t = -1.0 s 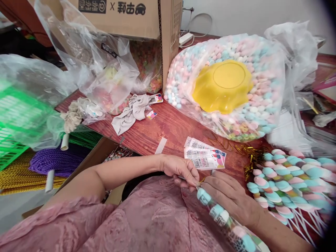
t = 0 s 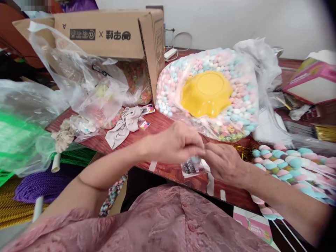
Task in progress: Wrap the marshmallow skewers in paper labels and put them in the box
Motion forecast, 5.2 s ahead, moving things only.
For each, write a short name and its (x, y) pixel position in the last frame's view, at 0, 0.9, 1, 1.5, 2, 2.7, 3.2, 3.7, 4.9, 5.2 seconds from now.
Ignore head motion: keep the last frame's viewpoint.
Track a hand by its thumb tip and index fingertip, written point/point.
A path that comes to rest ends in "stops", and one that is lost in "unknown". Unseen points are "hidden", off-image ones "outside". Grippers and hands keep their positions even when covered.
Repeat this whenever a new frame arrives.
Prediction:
wrapped marshmallow skewer: (195, 164) (192, 159) (192, 161) (173, 164) hidden hidden hidden hidden hidden hidden
blue and pink marshmallow skewer: hidden hidden hidden hidden hidden hidden hidden (314, 160) (211, 170) (205, 168)
clear printed wrapper sleeve: hidden hidden hidden hidden (201, 159) (201, 159) (196, 157) (199, 157) (196, 162) (194, 165)
left hand: (204, 164)/(200, 169) (190, 168)/(200, 158) (191, 168)/(197, 163) (168, 161)/(175, 162) (160, 174)/(161, 171) (197, 163)/(198, 164) (192, 163)/(195, 168) (190, 159)/(192, 163) (194, 162)/(199, 153) (195, 169)/(190, 167)
right hand: (207, 159)/(200, 161) (200, 159)/(195, 158) (201, 157)/(198, 158) (174, 175)/(179, 175) (187, 162)/(185, 165) (268, 193)/(262, 188) (329, 174)/(318, 181) outside (238, 183)/(229, 180) (238, 181)/(225, 176)

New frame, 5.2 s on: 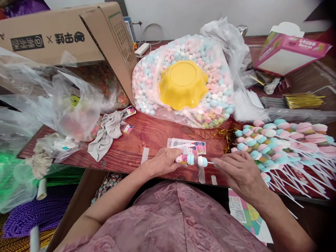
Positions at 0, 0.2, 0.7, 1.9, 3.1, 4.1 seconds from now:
blue and pink marshmallow skewer: (191, 160) (188, 161) (184, 163) (181, 166) (168, 155) (167, 150)
clear printed wrapper sleeve: (180, 160) (180, 160) (178, 160) (177, 167) (149, 139) (144, 139)
left hand: (183, 163)/(179, 162) (182, 161)/(178, 159) (181, 162)/(177, 159) (184, 177)/(184, 167) (157, 137)/(162, 151) (146, 130)/(156, 140)
right hand: (222, 166)/(210, 163) (214, 168)/(206, 169) (210, 170)/(207, 178) (206, 167)/(200, 173) (185, 169)/(177, 168) (191, 167)/(180, 156)

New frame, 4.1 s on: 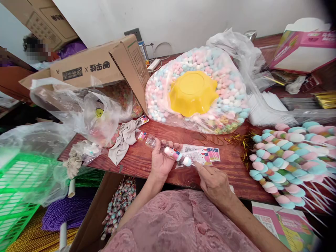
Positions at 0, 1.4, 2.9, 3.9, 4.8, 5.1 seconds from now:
blue and pink marshmallow skewer: (177, 155) (178, 151) (172, 152) (179, 152) (197, 172) (196, 171)
clear printed wrapper sleeve: (156, 144) (166, 136) (161, 142) (172, 143) (196, 172) (196, 166)
left hand: (158, 136)/(167, 146) (175, 135)/(176, 140) (165, 137)/(167, 143) (185, 149)/(186, 156) (192, 178)/(194, 181) (188, 166)/(184, 173)
right hand: (203, 174)/(192, 162) (190, 164)/(192, 177) (188, 169)/(189, 178) (186, 164)/(182, 163) (195, 165)/(192, 160) (192, 167)/(181, 159)

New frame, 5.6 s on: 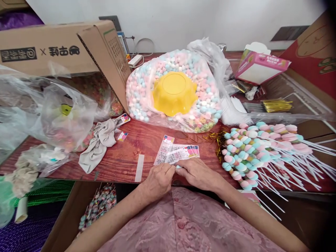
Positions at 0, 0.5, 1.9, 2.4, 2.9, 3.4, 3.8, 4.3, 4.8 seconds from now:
blue and pink marshmallow skewer: (178, 167) (179, 150) (166, 140) (173, 144) (180, 148) (178, 147) (189, 157) (202, 217) (198, 212)
clear printed wrapper sleeve: (180, 156) (180, 148) (166, 138) (174, 142) (181, 145) (179, 145) (192, 155) (207, 220) (202, 215)
gold twist tie: hidden hidden (172, 163) (175, 158) (172, 158) (168, 156) (176, 162) (181, 196) (177, 190)
left hand: (170, 173)/(175, 175) (172, 158)/(171, 166) (166, 155)/(168, 156) (169, 155)/(168, 163) (175, 160)/(173, 169) (170, 158)/(170, 167) (178, 166)/(172, 175) (182, 200)/(179, 204) (175, 191)/(171, 190)
right hand: (177, 168)/(179, 173) (192, 139)/(190, 139) (173, 164)/(175, 164) (185, 163)/(178, 162) (179, 161)/(169, 158) (176, 164)/(177, 157) (178, 168)/(182, 171) (201, 202)/(183, 198) (188, 189)/(181, 191)

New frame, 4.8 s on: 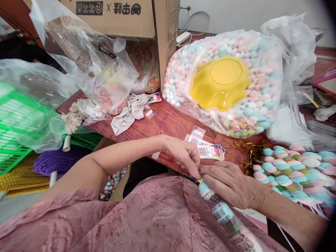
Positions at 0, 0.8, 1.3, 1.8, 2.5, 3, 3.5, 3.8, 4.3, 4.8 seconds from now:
blue and pink marshmallow skewer: (220, 210) (198, 148) (196, 148) hidden hidden hidden hidden hidden hidden hidden
clear printed wrapper sleeve: (225, 215) (195, 155) (193, 152) hidden hidden hidden hidden hidden hidden hidden
clear printed wrapper sleeve: (196, 137) (196, 137) (196, 137) (196, 137) (204, 130) (204, 145) (205, 144) (196, 143) (197, 142) (191, 140)
left hand: (199, 180)/(193, 178) (208, 130)/(211, 119) (191, 148)/(200, 148) (121, 164)/(123, 161) (200, 135)/(195, 134) (191, 145)/(195, 145) (191, 149)/(204, 141) (191, 150)/(195, 147) (194, 145)/(196, 144) (194, 148)/(195, 149)
right hand: (214, 185)/(202, 184) (206, 143)/(208, 149) (199, 150)/(200, 152) (183, 164)/(182, 163) outside unknown

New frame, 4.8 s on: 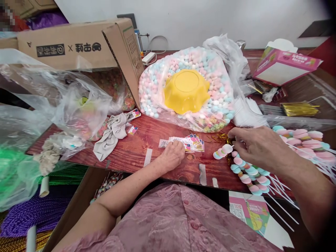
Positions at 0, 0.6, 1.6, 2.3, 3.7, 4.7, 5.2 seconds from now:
pink and white marshmallow skewer: (225, 154) (224, 152) (223, 153) (206, 151) (204, 154) (192, 157) (193, 156)
clear printed wrapper sleeve: (173, 146) (181, 143) (181, 143) (182, 144) (186, 153) (186, 160) (188, 160)
left hand: (179, 152)/(180, 153) (179, 149)/(179, 153) (177, 151)/(178, 153) (182, 152)/(176, 153) (189, 167)/(185, 163) (199, 177)/(196, 165) (202, 176)/(197, 164)

